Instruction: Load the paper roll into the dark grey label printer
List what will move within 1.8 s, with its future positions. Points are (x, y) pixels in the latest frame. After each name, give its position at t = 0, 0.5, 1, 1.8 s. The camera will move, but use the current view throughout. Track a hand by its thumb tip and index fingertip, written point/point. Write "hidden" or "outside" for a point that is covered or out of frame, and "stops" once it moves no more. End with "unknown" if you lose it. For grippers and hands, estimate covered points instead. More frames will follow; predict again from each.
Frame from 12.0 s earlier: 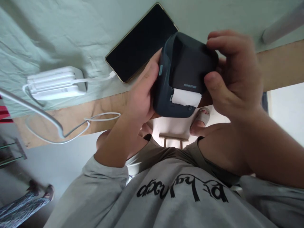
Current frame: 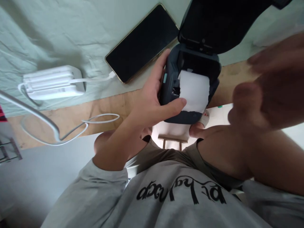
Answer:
white paper roll: (194, 90) (192, 106) (188, 108) (186, 108)
left hand: (189, 97)/(173, 47) (187, 101)/(172, 49) (182, 86)/(179, 53) (161, 62)/(180, 48)

